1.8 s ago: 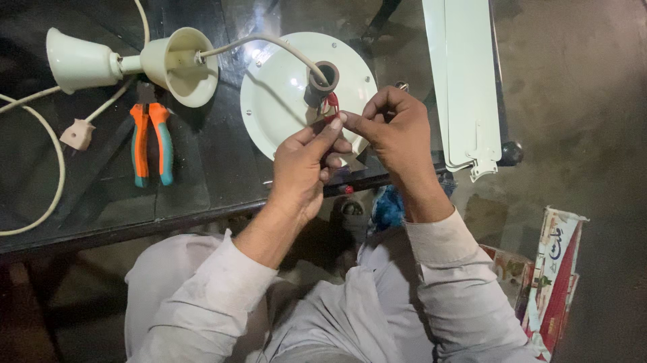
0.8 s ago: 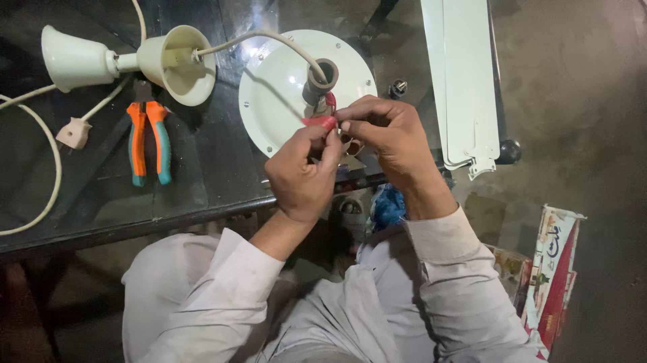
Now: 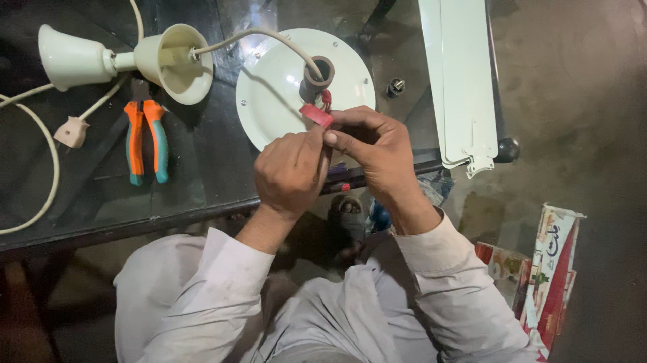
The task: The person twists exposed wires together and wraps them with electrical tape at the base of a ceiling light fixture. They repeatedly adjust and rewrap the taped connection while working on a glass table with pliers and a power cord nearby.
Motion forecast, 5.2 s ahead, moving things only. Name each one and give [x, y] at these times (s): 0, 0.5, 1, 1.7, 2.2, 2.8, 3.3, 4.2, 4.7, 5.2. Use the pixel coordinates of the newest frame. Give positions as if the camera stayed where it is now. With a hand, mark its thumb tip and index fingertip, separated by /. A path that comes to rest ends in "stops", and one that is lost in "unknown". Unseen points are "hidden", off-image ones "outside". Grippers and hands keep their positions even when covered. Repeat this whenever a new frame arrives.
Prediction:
long strip of red electrical tape: [316, 115] [310, 119] [323, 124] [358, 128] [353, 122] [350, 121] [349, 119] [351, 117] [352, 116] [345, 117]
left hand: [326, 140]/[320, 126] [320, 148]/[316, 127] [319, 156]/[318, 147] [331, 160]/[334, 138] [322, 132]/[316, 120] [317, 122]/[316, 125] [315, 124]/[320, 125] [322, 128]/[317, 117] [325, 128]/[315, 120] [324, 126]/[314, 122]
right hand: [328, 135]/[327, 118] [324, 130]/[325, 114] [319, 134]/[327, 112] [334, 113]/[330, 112] stops

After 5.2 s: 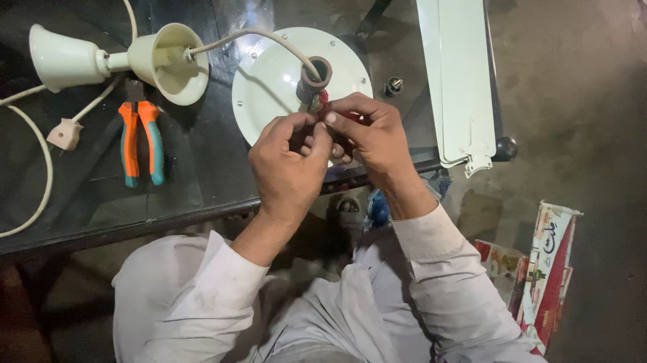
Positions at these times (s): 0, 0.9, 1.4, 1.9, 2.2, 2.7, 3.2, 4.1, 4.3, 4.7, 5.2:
long strip of red electrical tape: [344, 116] [329, 113] [325, 114] [321, 119] [312, 118] [311, 117] [321, 117] [332, 117] [330, 116] [339, 117] [331, 115]
left hand: [322, 125]/[313, 121] [328, 126]/[325, 126] [325, 124]/[330, 130] [328, 124]/[335, 121] [327, 127]/[325, 121] [327, 127]/[322, 123] [324, 131]/[318, 116] [327, 129]/[322, 114] [324, 129]/[320, 116] [324, 128]/[323, 120] [324, 128]/[324, 122]
right hand: [330, 116]/[327, 114] [336, 114]/[352, 92] [333, 112]/[361, 103] [336, 113]/[364, 102] [334, 113]/[364, 104] [335, 112]/[362, 113] [336, 122]/[354, 112] [342, 114]/[343, 110] [340, 113]/[339, 113] stops

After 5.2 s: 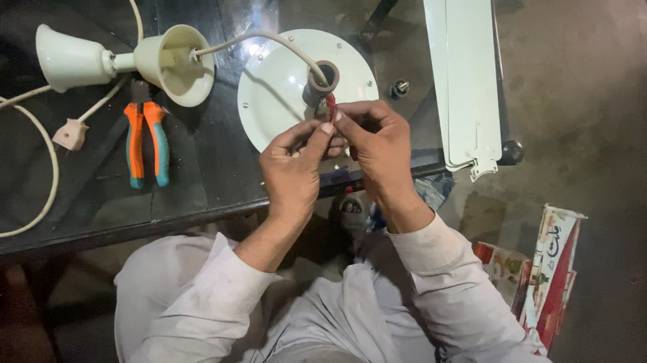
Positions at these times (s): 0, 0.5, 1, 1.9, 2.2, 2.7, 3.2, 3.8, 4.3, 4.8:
left hand: [326, 128]/[326, 123] [325, 128]/[326, 123] [327, 122]/[329, 120] [334, 125]/[331, 111] [336, 125]/[344, 131] [336, 127]/[339, 118] [335, 127]/[335, 114] [336, 126]/[333, 113] [329, 130]/[329, 117] [328, 131]/[327, 118]
right hand: [339, 115]/[339, 111] [337, 113]/[344, 112] [341, 111]/[339, 110] [339, 109]/[360, 102] [344, 110]/[360, 103] [343, 111]/[363, 100] [342, 108]/[362, 98] [342, 110]/[363, 101] [343, 112]/[349, 110] [333, 125]/[344, 120]

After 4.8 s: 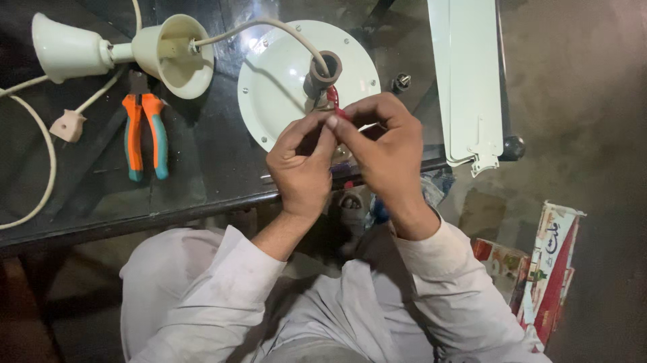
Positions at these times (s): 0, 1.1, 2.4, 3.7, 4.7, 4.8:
left hand: [331, 128]/[329, 114] [332, 122]/[335, 110] [335, 120]/[340, 109] [335, 128]/[331, 112] [320, 142]/[323, 128] [314, 136]/[316, 123]
right hand: [336, 121]/[347, 117] [352, 112]/[351, 117] [344, 110]/[343, 107] [348, 105]/[345, 112] [339, 102]/[334, 108] [337, 102]/[333, 108]

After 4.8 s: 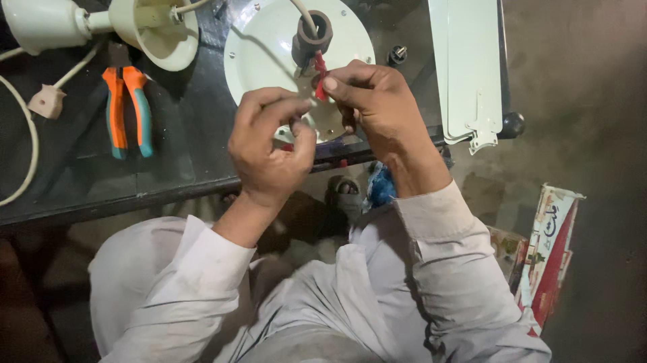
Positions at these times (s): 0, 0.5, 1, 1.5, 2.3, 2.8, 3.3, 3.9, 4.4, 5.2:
long strip of red electrical tape: [320, 89] [318, 81] [322, 83] [323, 79] [322, 74] [322, 69] [323, 69] [324, 67] [320, 61] [317, 51]
small piece of red electrical tape: [343, 162] [343, 162] [343, 162] [343, 162] hidden hidden hidden hidden hidden [343, 148]
thin spliced wires with red taped joint: [319, 66] [317, 68] [323, 70] [321, 69] [323, 66] [324, 61] [325, 61] [325, 58] [321, 53] [322, 31]
left hand: [304, 117]/[306, 103] [322, 101]/[317, 90] [323, 109]/[317, 93] [322, 107]/[313, 89] [314, 99]/[308, 85] [313, 99]/[311, 83] [311, 99]/[312, 80] [318, 90]/[311, 80] [313, 84]/[306, 75] [309, 73]/[301, 46]
right hand: [329, 81]/[325, 88] [327, 83]/[322, 86] [329, 90]/[329, 94] [323, 89]/[329, 79] [326, 87]/[323, 80] [326, 85]/[324, 77] [327, 83]/[325, 75] [323, 79]/[326, 71] [321, 74]/[322, 66] [355, 150]/[354, 139]

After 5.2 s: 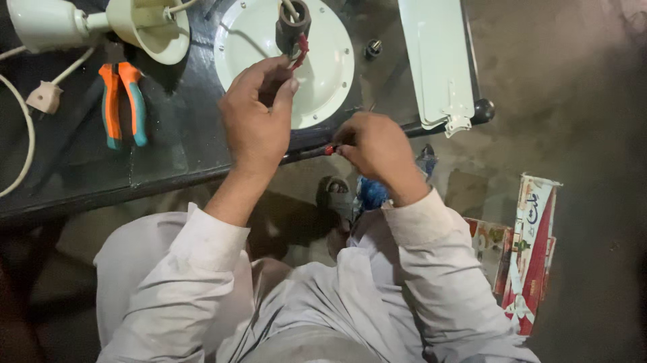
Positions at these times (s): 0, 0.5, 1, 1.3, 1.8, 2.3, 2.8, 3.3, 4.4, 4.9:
long strip of red electrical tape: [298, 61] [305, 76] [300, 88] [303, 85] stops
small piece of red electrical tape: [330, 149] [332, 160] [334, 169] [334, 166] [336, 166] [334, 164] [327, 166] [320, 169] [307, 133] [308, 119]
thin spliced wires with red taped joint: [303, 46] [309, 63] [303, 75] [306, 71] stops
left hand: [292, 80]/[285, 58] [282, 98]/[282, 87] [287, 93]/[289, 89] [289, 92]/[289, 87] [290, 89]/[292, 85] [284, 100]/[284, 102] [284, 103]/[284, 108] [296, 133]/[291, 133] [297, 128]/[298, 120] [289, 111]/[291, 100]
right hand: [341, 151]/[339, 140] [336, 161]/[337, 156] [338, 176]/[343, 169] [346, 170]/[340, 154] [340, 169]/[341, 161] [346, 169]/[342, 152] [343, 166]/[340, 162] [336, 171]/[337, 164] [320, 137]/[327, 110] [316, 126]/[314, 113]

